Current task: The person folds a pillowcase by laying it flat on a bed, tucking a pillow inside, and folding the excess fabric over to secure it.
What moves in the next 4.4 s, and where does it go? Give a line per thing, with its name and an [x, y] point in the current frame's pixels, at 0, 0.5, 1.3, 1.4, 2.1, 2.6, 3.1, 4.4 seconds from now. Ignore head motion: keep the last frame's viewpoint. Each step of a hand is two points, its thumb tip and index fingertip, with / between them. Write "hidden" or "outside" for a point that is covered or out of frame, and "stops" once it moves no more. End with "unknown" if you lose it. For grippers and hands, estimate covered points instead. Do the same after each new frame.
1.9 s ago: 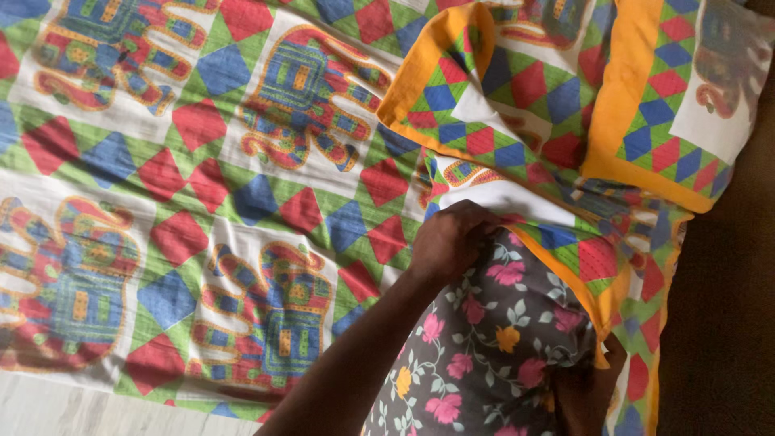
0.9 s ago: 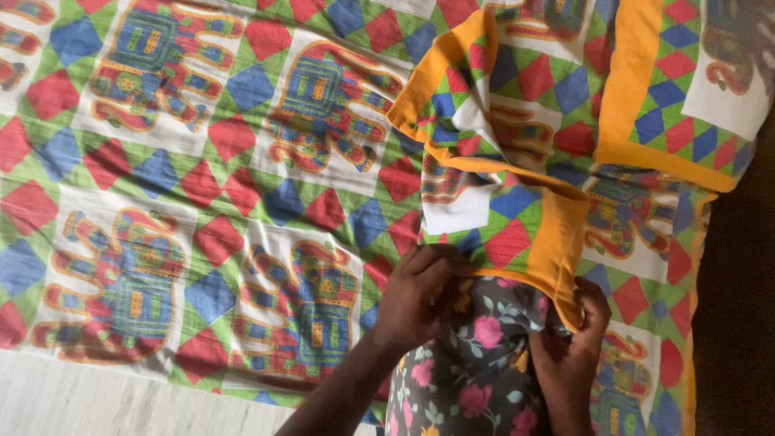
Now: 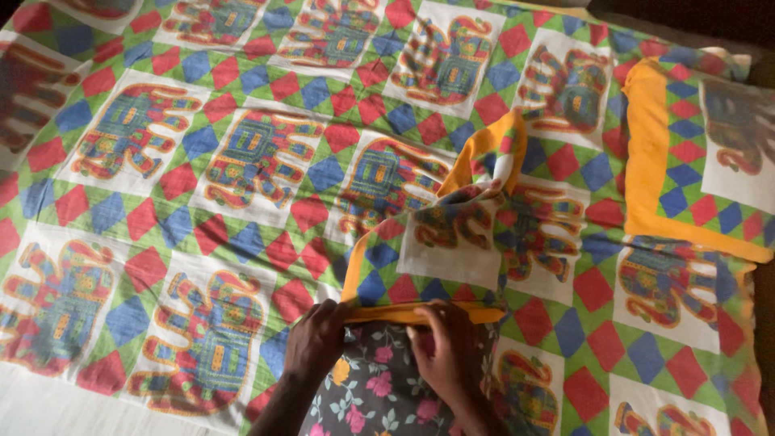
dark floral pillow: [387, 369] [413, 365] [368, 346] [369, 348] [349, 356] [425, 380] [382, 379] [360, 415]
elephant-print pillowcase with orange border: [438, 236] [441, 233] [437, 226] [438, 227] [447, 250] [468, 252] [459, 244] [404, 251]
left hand: [340, 321]/[348, 307] [354, 308]/[351, 287] [463, 302]/[473, 284] [464, 311]/[477, 292] [452, 401]/[464, 392] [409, 321]/[417, 312] [370, 311]/[358, 287] [378, 349]/[371, 332]
right hand: [411, 329]/[423, 307] [487, 357]/[489, 361] [428, 352]/[462, 324] [423, 350]/[465, 317] [408, 341]/[409, 328] [517, 375]/[519, 366] [382, 288]/[380, 273] [357, 380]/[349, 363]

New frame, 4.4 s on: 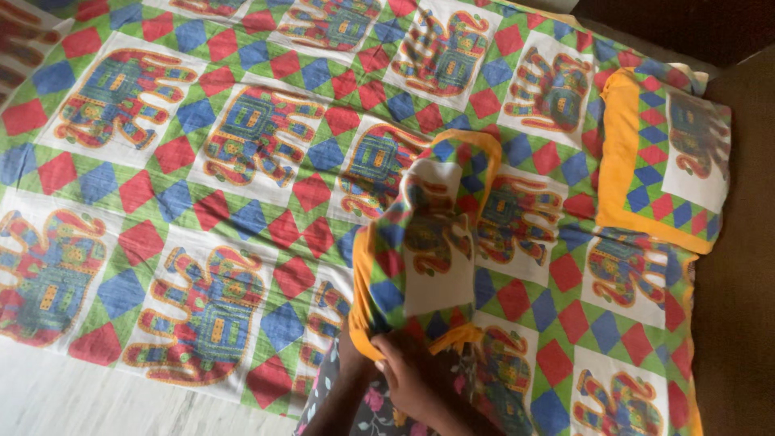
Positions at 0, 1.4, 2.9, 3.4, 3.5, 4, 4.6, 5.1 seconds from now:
dark floral pillow: [381, 400] [429, 398] [409, 414] [465, 422] [467, 415] [475, 412] [467, 400] [472, 407]
elephant-print pillowcase with orange border: [424, 242] [431, 251] [492, 286] [514, 284] [517, 282] [516, 282] [506, 273] [501, 269]
left hand: [393, 337]/[385, 322] [430, 363]/[429, 334] outside/[522, 428] [471, 353]/[493, 342] [438, 328]/[458, 315] [429, 307]/[439, 296] [411, 296]/[424, 293] [395, 316]/[413, 306]
right hand: [383, 364]/[375, 348] [487, 351]/[488, 347] [463, 391]/[468, 385] [519, 386]/[525, 390] [533, 400]/[540, 398] [405, 400]/[409, 370] [403, 363]/[429, 319] [422, 363]/[432, 364]

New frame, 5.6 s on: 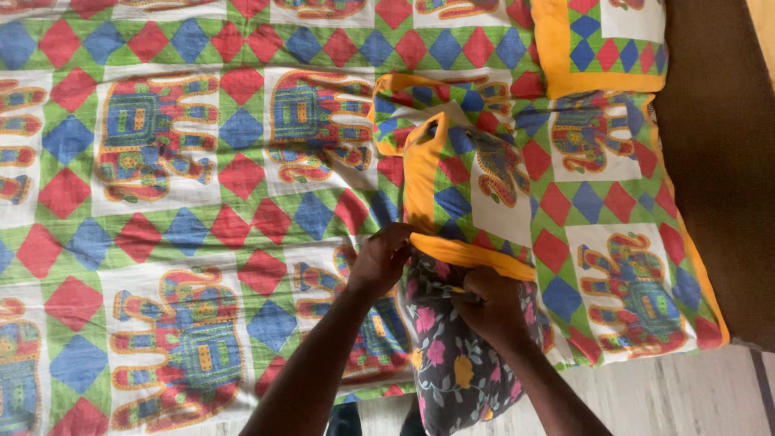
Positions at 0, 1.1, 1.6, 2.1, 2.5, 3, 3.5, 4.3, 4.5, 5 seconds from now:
dark floral pillow: [466, 339] [476, 326] [443, 338] [435, 333] [413, 323] [415, 308] [410, 309] [469, 314] [478, 314] [463, 330]
elephant-print pillowcase with orange border: [466, 182] [487, 183] [467, 187] [455, 182] [453, 179] [459, 175] [461, 182] [466, 179] [474, 180] [457, 190]
left hand: [411, 246]/[415, 228] [434, 279]/[432, 268] [437, 268]/[443, 245] [463, 282]/[468, 271] [493, 282]/[495, 268] [509, 266]/[512, 261] [511, 284]/[514, 282] [425, 267]/[439, 249] [441, 263]/[454, 243] [473, 288]/[501, 252]
right hand: [456, 297]/[472, 293] [486, 254]/[496, 256] [435, 299]/[438, 287] [490, 327]/[509, 312] [466, 321]/[483, 299] [469, 299]/[485, 279] [468, 270]/[486, 258] [434, 321]/[453, 267] [434, 306]/[453, 259] [462, 274]/[465, 256]

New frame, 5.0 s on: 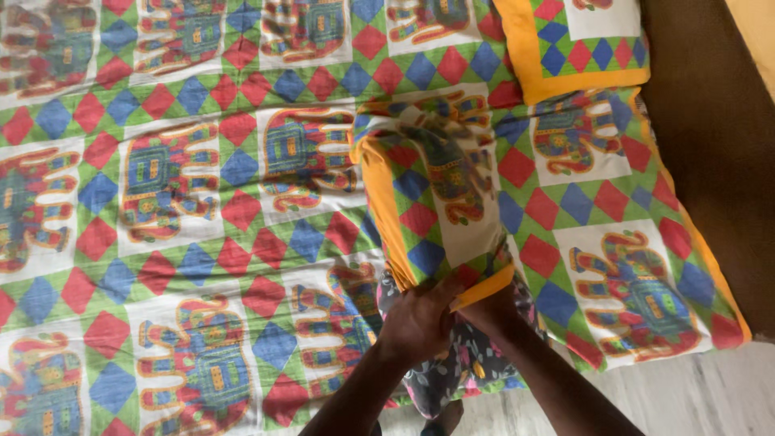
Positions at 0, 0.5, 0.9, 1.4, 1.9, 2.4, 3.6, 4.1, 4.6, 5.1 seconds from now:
dark floral pillow: [460, 345] [447, 363] [454, 355] [449, 359] hidden hidden hidden [463, 358] [394, 367] [368, 371]
elephant-print pillowcase with orange border: [436, 206] [412, 210] [428, 205] [428, 211] [429, 204] [452, 216] [454, 233] [451, 212] [415, 221] [397, 223]
left hand: [446, 305]/[468, 268] [433, 304]/[446, 279] [451, 300]/[463, 283] [454, 299]/[460, 288] [400, 292]/[404, 273] [458, 325]/[455, 323] [413, 308]/[427, 324] [404, 288]/[413, 299] [340, 286]/[349, 293] [300, 316]/[301, 313]
right hand: [457, 288]/[458, 270] [440, 322]/[434, 312] [425, 265]/[425, 253] [429, 237]/[432, 227] unknown

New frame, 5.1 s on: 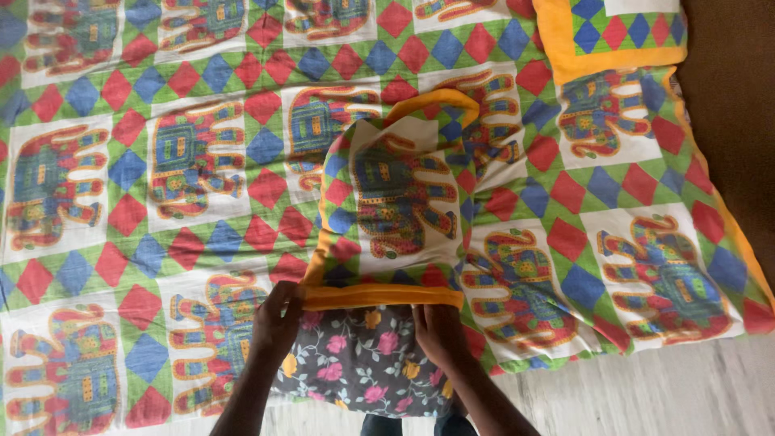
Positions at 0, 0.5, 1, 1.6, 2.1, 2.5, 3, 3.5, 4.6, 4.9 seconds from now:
dark floral pillow: [363, 351] [333, 356] [332, 357] [352, 360] [352, 358] [355, 379] [403, 371] [452, 362] [407, 375] [361, 352]
elephant-print pillowcase with orange border: [394, 206] [379, 218] [385, 221] [390, 223] [385, 224] [387, 239] [379, 230] [402, 230] [405, 227] [410, 230]
left hand: [296, 297]/[297, 294] [410, 331]/[419, 306] [419, 337]/[433, 321] [436, 312]/[451, 296] [458, 318]/[458, 297] [454, 357]/[468, 324] [421, 320]/[428, 311] [448, 342]/[451, 311] [460, 330]/[462, 327] [454, 344]/[460, 337]
right hand: [411, 305]/[418, 297] [396, 359]/[407, 326] [390, 328]/[394, 302] [411, 254]/[416, 230] [416, 272]/[418, 249] [420, 261]/[420, 240] unknown

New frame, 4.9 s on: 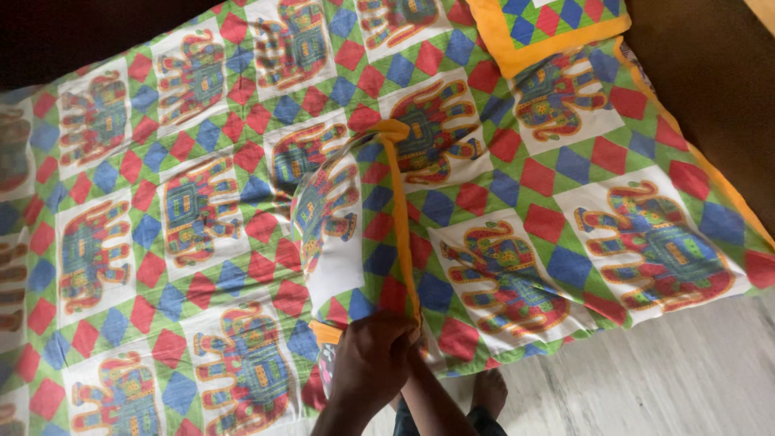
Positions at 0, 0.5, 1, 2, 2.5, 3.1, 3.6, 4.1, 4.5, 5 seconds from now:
dark floral pillow: [345, 363] [362, 350] [330, 348] [317, 298] [345, 255] [311, 267] [277, 242] [292, 209] [294, 189] [307, 161]
elephant-print pillowcase with orange border: [354, 236] [333, 221] [311, 235] [310, 185] [278, 257] [277, 201] [284, 297] [296, 282] [311, 270] [329, 246]
left hand: [407, 336]/[411, 329] [358, 276]/[357, 270] [352, 276]/[353, 268] [257, 201]/[268, 198] [227, 165]/[243, 166] [227, 246]/[213, 234] [174, 256]/[191, 251] [140, 217]/[177, 213] [131, 210]/[162, 194] [104, 163]/[152, 158]
right hand: [372, 308]/[367, 296] [367, 317]/[402, 287] [383, 291]/[361, 283] [394, 316]/[386, 307] [407, 265]/[391, 252] [374, 259]/[357, 261] [354, 184]/[347, 180] [401, 153]/[392, 152] [430, 133]/[418, 140] [457, 86]/[434, 79]

